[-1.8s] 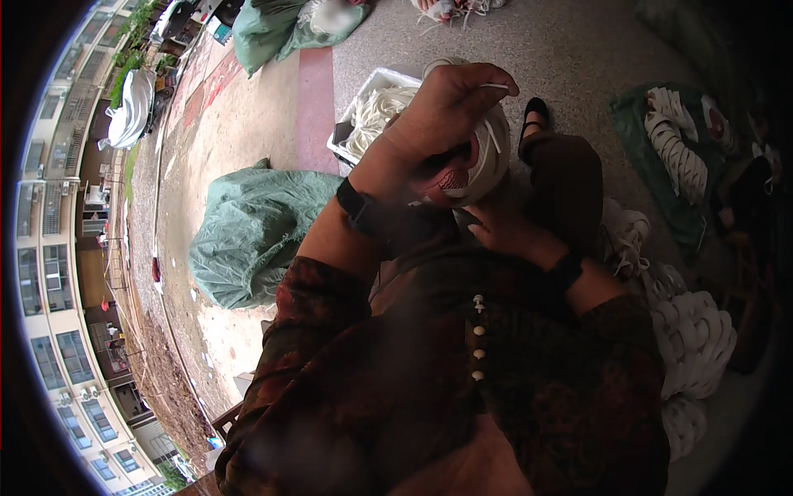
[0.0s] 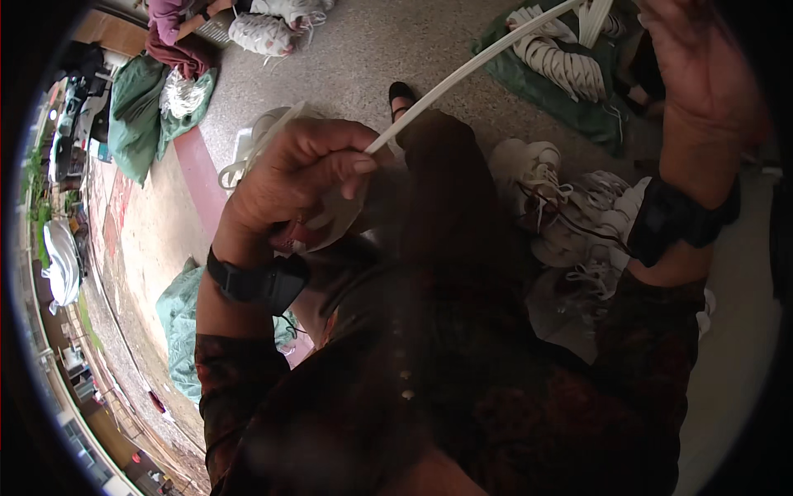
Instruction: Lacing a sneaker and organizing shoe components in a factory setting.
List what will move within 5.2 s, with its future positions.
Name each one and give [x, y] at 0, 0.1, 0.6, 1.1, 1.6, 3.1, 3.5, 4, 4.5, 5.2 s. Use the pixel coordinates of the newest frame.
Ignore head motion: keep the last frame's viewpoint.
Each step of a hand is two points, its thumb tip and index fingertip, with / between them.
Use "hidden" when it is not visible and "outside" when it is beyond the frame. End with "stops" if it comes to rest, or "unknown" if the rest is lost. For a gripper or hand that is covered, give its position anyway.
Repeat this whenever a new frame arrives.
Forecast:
flat white shoelace: [471, 66] [481, 96] [434, 160] [431, 153] [427, 147] hidden hidden [495, 119] [497, 176] [452, 214]
stack of white sneaker uppers: [527, 174] [527, 174] [527, 174] [529, 161] [567, 164] [434, 161] [411, 148] [406, 175] stops
left hand: [378, 178]/[389, 169] [369, 168]/[371, 162] [364, 167]/[350, 166] [355, 166]/[340, 169] [370, 167]/[358, 167] [367, 184]/[383, 171] [390, 213]/[419, 191] [392, 246]/[405, 227] [373, 226]/[360, 223] [362, 224]/[348, 217]

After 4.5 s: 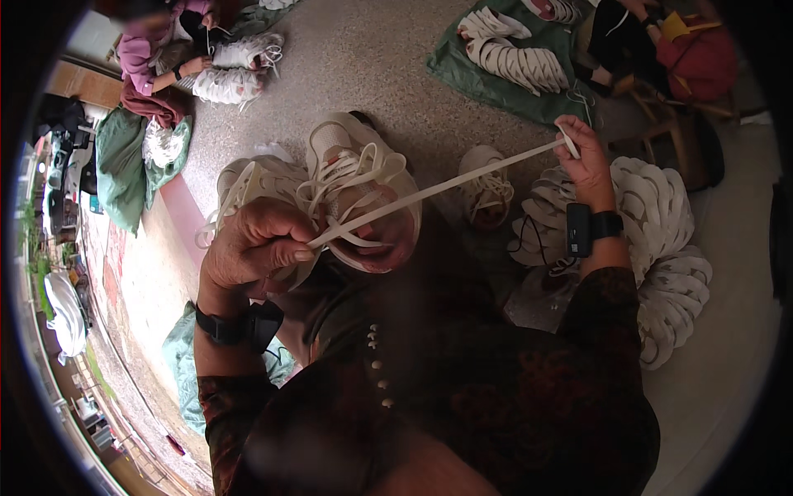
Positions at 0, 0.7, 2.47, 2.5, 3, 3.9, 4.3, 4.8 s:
flat white shoelace: [440, 188] [395, 232] [393, 299] [389, 301] [321, 286] [365, 197] [371, 220] [391, 231]
stack of white sneaker uppers: [486, 186] [485, 180] [344, 176] [342, 176] [346, 145] [354, 177] stops
stack of white sneaker uppers: hidden hidden hidden hidden hidden [474, 182] [474, 182] [487, 171]
left hand: [311, 255]/[303, 253] [295, 255]/[292, 249] [290, 170]/[302, 163] [282, 168]/[292, 162] [313, 243]/[333, 221] [302, 228]/[307, 230] [292, 227]/[283, 232] [283, 196]/[275, 223]
right hand: [560, 126]/[555, 120] [481, 229]/[482, 218] [357, 293]/[360, 255] [355, 296]/[360, 260] [350, 256]/[358, 244] [505, 197]/[506, 189] [452, 238]/[445, 225] [484, 205]/[492, 187]

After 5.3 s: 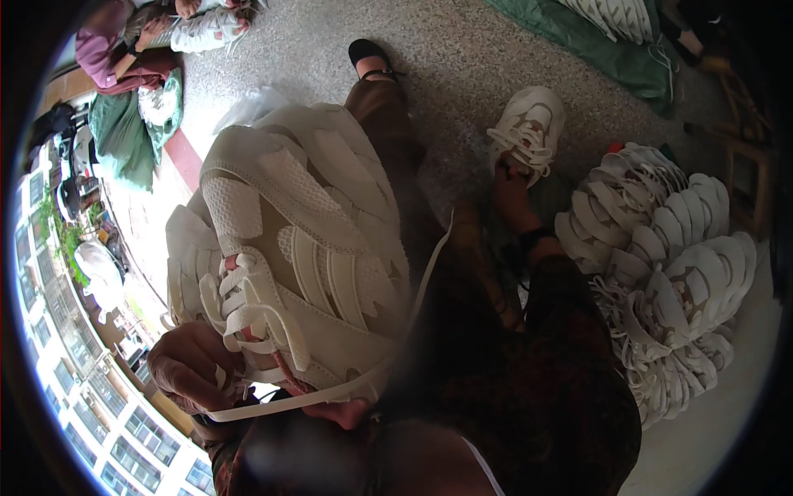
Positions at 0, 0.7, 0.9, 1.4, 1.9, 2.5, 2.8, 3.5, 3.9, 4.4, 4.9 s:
flat white shoelace: [353, 387] [372, 383] [370, 381] [327, 378] [291, 399] [312, 399] [304, 379] [260, 415] [234, 435] outside outside
stack of white sneaker uppers: [529, 131] [537, 117] [535, 113] [545, 110] [655, 230] [334, 481] [341, 469] [261, 452] [213, 382] outside outside
left hand: [208, 409]/[221, 406] [204, 413]/[216, 410] [204, 403]/[216, 400] [221, 421]/[231, 400] [275, 400]/[282, 393] [342, 417]/[361, 429] [311, 392]/[329, 397] outside outside outside/[295, 491] outside/[234, 495]
right hand: [500, 186]/[499, 168] [516, 166]/[519, 149] [520, 154]/[523, 142] [534, 145]/[547, 119] [586, 384]/[630, 320] outside/[374, 471] [413, 487]/[378, 451] [338, 457]/[313, 400] [334, 421]/[323, 382] unknown

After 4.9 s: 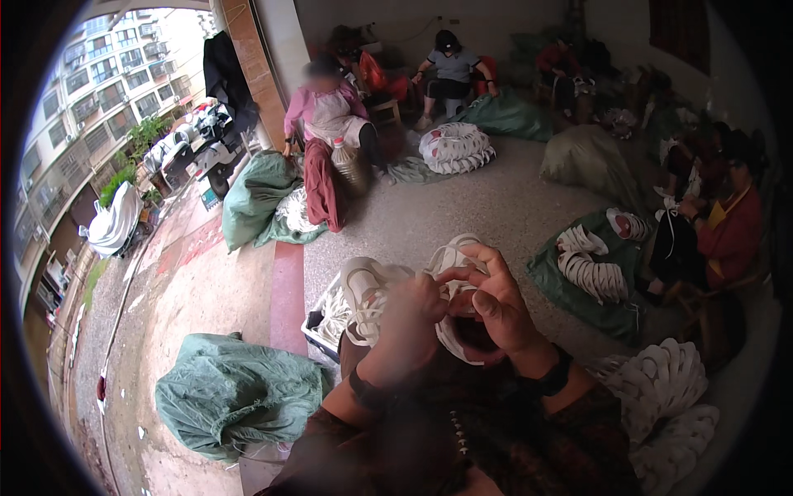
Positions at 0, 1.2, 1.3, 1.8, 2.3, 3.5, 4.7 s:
stack of white sneaker uppers: [372, 295] [384, 358] [373, 362] [385, 373] [381, 341] [346, 355] [359, 358]
flat white shoelace: [449, 322] hidden hidden [417, 406] hidden [453, 352] [466, 331]
left hand: [428, 281]/[433, 308] [359, 375]/[364, 372] [356, 434]/[363, 415] [371, 342]/[379, 339] [403, 357]/[414, 347] [405, 298]/[406, 307] [398, 343]/[401, 360]
right hand: [484, 298]/[467, 248] [426, 359]/[426, 358] [426, 351]/[425, 351] [436, 361]/[426, 356] [428, 361]/[427, 351] [431, 339]/[440, 360] [451, 291]/[448, 315]

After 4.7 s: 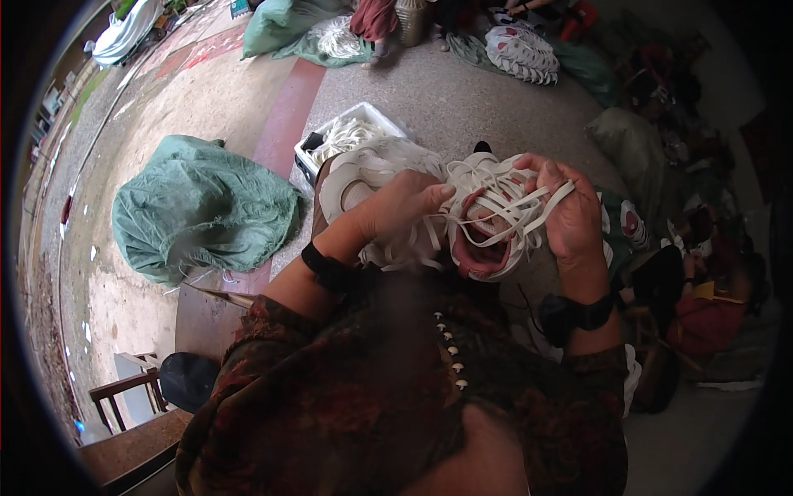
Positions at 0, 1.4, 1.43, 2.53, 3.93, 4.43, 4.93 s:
flat white shoelace: [539, 213] [388, 203] [379, 198] [474, 204] [460, 197] [480, 229] [488, 210]
left hand: [454, 190]/[432, 213] [396, 158]/[407, 189] [399, 163]/[414, 189] [454, 208]/[460, 198] [455, 185]/[459, 184] [439, 180]/[443, 177] [455, 148]/[448, 166]
right hand: [552, 161]/[531, 185] [448, 211]/[446, 216] [447, 209]/[444, 215] [465, 218]/[462, 216] [479, 209]/[483, 209] [469, 232]/[475, 232] [478, 207]/[474, 222]

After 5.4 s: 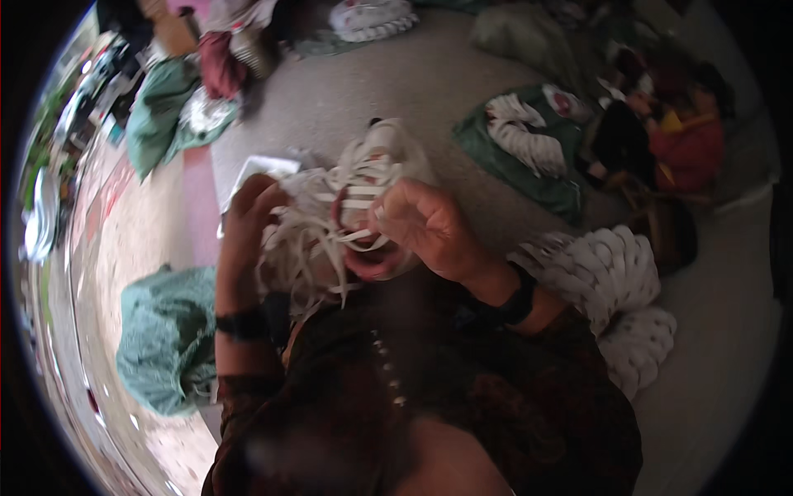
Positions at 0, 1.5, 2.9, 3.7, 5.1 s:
stack of white sneaker uppers: [304, 236] [665, 267] [631, 334] hidden hidden
stack of white sneaker uppers: [382, 192] [689, 358] [666, 302] hidden hidden
left hand: [279, 193]/[281, 188] [630, 252]/[639, 236] [424, 209]/[429, 206] [267, 230]/[254, 225] [236, 245]/[232, 246]
right hand: [386, 221]/[403, 220] [565, 246]/[566, 235] [560, 212]/[557, 212] [370, 182]/[376, 166] [351, 200]/[348, 180]

